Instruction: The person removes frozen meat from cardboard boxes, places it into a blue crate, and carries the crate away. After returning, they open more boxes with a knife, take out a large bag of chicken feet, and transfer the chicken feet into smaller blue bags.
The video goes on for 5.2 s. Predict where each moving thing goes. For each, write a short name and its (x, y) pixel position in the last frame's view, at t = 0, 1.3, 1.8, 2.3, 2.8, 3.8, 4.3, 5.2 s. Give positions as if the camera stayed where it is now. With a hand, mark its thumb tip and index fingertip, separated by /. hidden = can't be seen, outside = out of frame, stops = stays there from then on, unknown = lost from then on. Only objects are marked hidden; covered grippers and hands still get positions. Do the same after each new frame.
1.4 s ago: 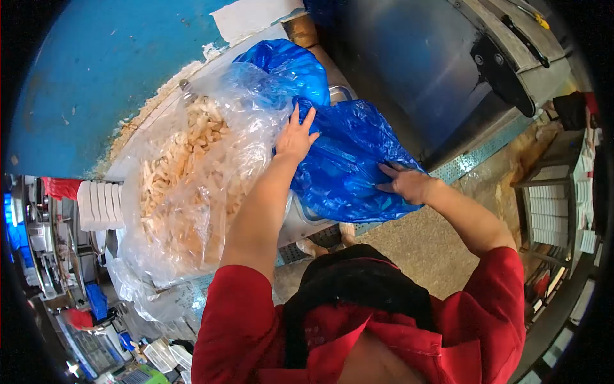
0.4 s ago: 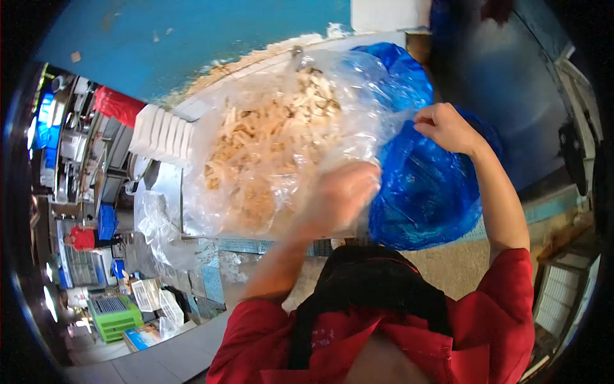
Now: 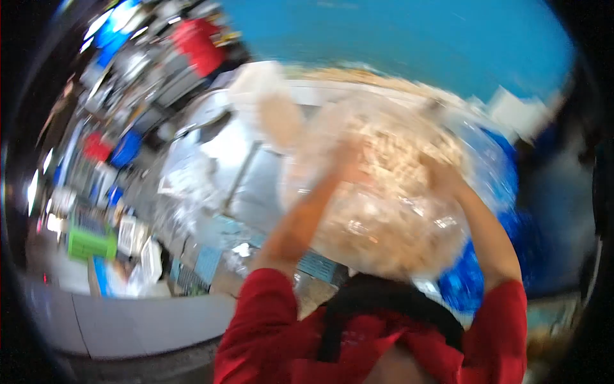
handful of chicken feet: hidden (397, 154) (389, 163) (530, 227) (475, 245) hidden hidden (508, 246)
handful of chicken feet: hidden hidden hidden hidden hidden (382, 131) (379, 133) (544, 180)
left hand: (369, 181)/(368, 142) (385, 155)/(378, 133) (384, 143)/(381, 134) (532, 233)/(538, 210) (480, 244)/(487, 226) (389, 144)/(383, 119) (381, 160)/(394, 131) (485, 180)/(501, 138)
right hand: (427, 183)/(424, 157) (409, 155)/(411, 153) (397, 145)/(392, 141) (535, 238)/(543, 217) (477, 250)/(493, 238) (404, 151)/(400, 127) (394, 153)/(401, 130) (497, 186)/(506, 149)

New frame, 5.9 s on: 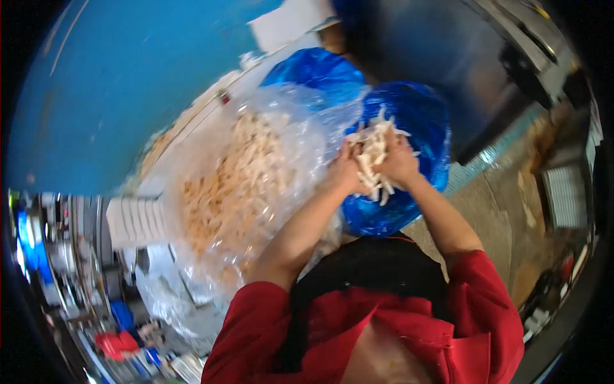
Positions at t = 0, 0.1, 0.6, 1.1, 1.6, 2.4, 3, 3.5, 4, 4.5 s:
blue plastic bag: (398, 154) (398, 154) (398, 154) (398, 154) (398, 154) (398, 154) (398, 154) (398, 154) (398, 154) (366, 151)
handful of chicken feet: (374, 154) (370, 156) (317, 194) hidden hidden hidden hidden hidden hidden hidden
handful of chicken feet: hidden hidden hidden (217, 214) (219, 211) (213, 210) (180, 193) (398, 157) (372, 143) hidden
left hand: (368, 194)/(360, 151) (367, 196)/(361, 163) (219, 233)/(198, 215) (215, 243)/(192, 212) (204, 227)/(195, 203) (205, 222)/(202, 202) (165, 205)/(161, 174) (385, 160)/(382, 124) (357, 164)/(336, 122) (328, 161)/(300, 124)
right hand: (374, 169)/(392, 129) (374, 167)/(389, 126) (257, 166)/(253, 157) (224, 198)/(238, 188) (223, 208)/(235, 188) (212, 202)/(222, 204) (174, 191)/(173, 181) (404, 155)/(399, 140) (370, 163)/(390, 135) (397, 176)/(419, 153)

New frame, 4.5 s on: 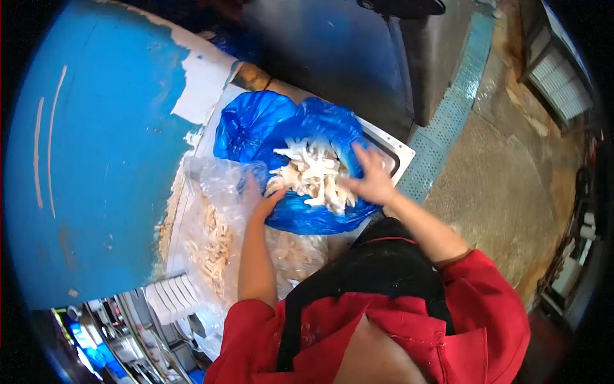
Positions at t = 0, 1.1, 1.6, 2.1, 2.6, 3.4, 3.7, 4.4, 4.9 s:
blue plastic bag: (312, 168) (304, 182) stops
handful of chicken feet: hidden hidden hidden (234, 267) (225, 272) (238, 184) (280, 185) hidden hidden
left hand: (285, 192)/(250, 172) (247, 316)/(234, 286) (231, 285)/(224, 273) (235, 276)/(219, 258) (214, 270)/(222, 260) (248, 199)/(235, 171) (236, 233)/(232, 208) (209, 259)/(190, 254) (212, 262)/(199, 247)
right hand: (345, 178)/(358, 144) (185, 295)/(181, 295) (269, 278)/(262, 266) (252, 266)/(227, 251) (229, 279)/(223, 250) (257, 205)/(238, 165) (305, 191)/(286, 169) (221, 241)/(213, 226) (218, 262)/(213, 243)

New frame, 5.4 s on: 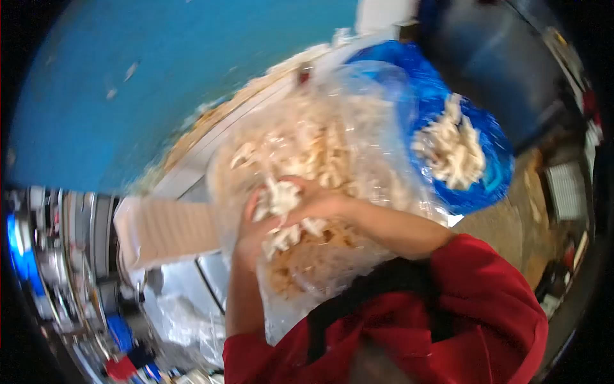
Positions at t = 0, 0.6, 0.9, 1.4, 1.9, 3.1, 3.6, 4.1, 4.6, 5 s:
blue plastic bag: (460, 154) (460, 154) (460, 154) (448, 159) (458, 156) (489, 128) (477, 129) stops
handful of chicken feet: (283, 206) (491, 143) (475, 141) (475, 137) hidden hidden hidden hidden hidden hidden
left hand: (280, 220)/(263, 189) (496, 157)/(486, 115) (475, 157)/(474, 132) (469, 115)/(467, 108) (441, 117)/(452, 105) (465, 122)/(471, 92) (446, 110)/(449, 92) (273, 202)/(265, 200) (251, 169)/(254, 150) (234, 170)/(239, 156)
right hand: (286, 226)/(278, 182) (498, 165)/(493, 121) (472, 161)/(487, 142) (487, 169)/(495, 162) (504, 127)/(508, 116) (519, 59)/(513, 57) (515, 82)/(511, 67) (320, 212)/(307, 200) (312, 208)/(288, 183) (313, 197)/(300, 178)

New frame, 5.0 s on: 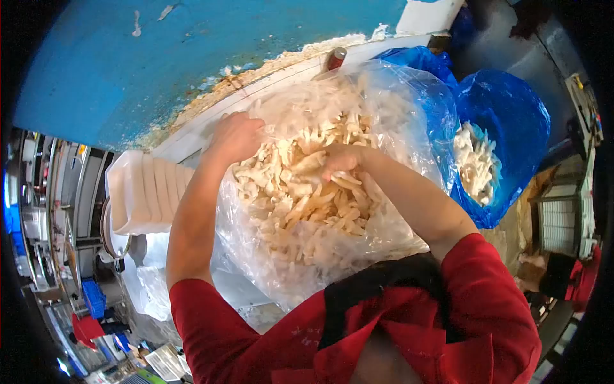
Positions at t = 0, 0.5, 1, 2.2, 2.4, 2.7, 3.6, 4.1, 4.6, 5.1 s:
handful of chicken feet: (321, 165) (351, 177) (508, 154) hidden hidden hidden hidden hidden hidden hidden
small clump of chicken feet: hidden (225, 117) (175, 104) hidden hidden hidden hidden hidden hidden hidden
handful of chicken feet: hidden hidden hidden hidden hidden (304, 199) (296, 201) (380, 178) (502, 152) hidden
left hand: (252, 138)/(259, 125) (236, 129)/(239, 112) (179, 97)/(175, 86) (288, 197)/(269, 180) (289, 208)/(261, 191) (285, 191)/(269, 184) (282, 178)/(281, 177) (413, 121)/(398, 112) (502, 141)/(500, 127) (269, 162)/(255, 150)
right hand: (329, 180)/(315, 159) (337, 154)/(327, 159) (517, 124)/(506, 126) (345, 199)/(340, 198) (341, 214)/(329, 198) (315, 180)/(323, 177) (297, 172)/(287, 186) (405, 117)/(382, 114) (502, 147)/(497, 139) (452, 151)/(455, 140)

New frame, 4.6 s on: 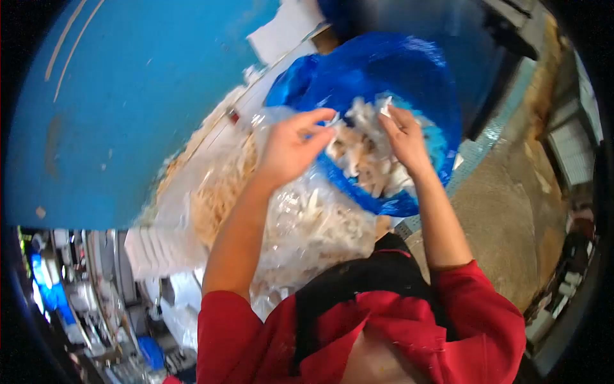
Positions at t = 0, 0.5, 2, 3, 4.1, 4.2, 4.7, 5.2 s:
blue plastic bag: (384, 125) (384, 125) (384, 125) (384, 125) (376, 111) (367, 115) (214, 259) (156, 319)
handful of chicken feet: hidden hidden (222, 220) (388, 132) hidden hidden hidden hidden
left hand: (326, 131)/(327, 114) (214, 212)/(206, 205) (211, 202)/(201, 192) (378, 174)/(380, 147) (302, 164)/(292, 165) (291, 120)/(281, 125) unknown
right hand: (382, 119)/(383, 112) (290, 166)/(293, 153) (212, 198)/(221, 189) (402, 127)/(423, 108) outside outside unknown

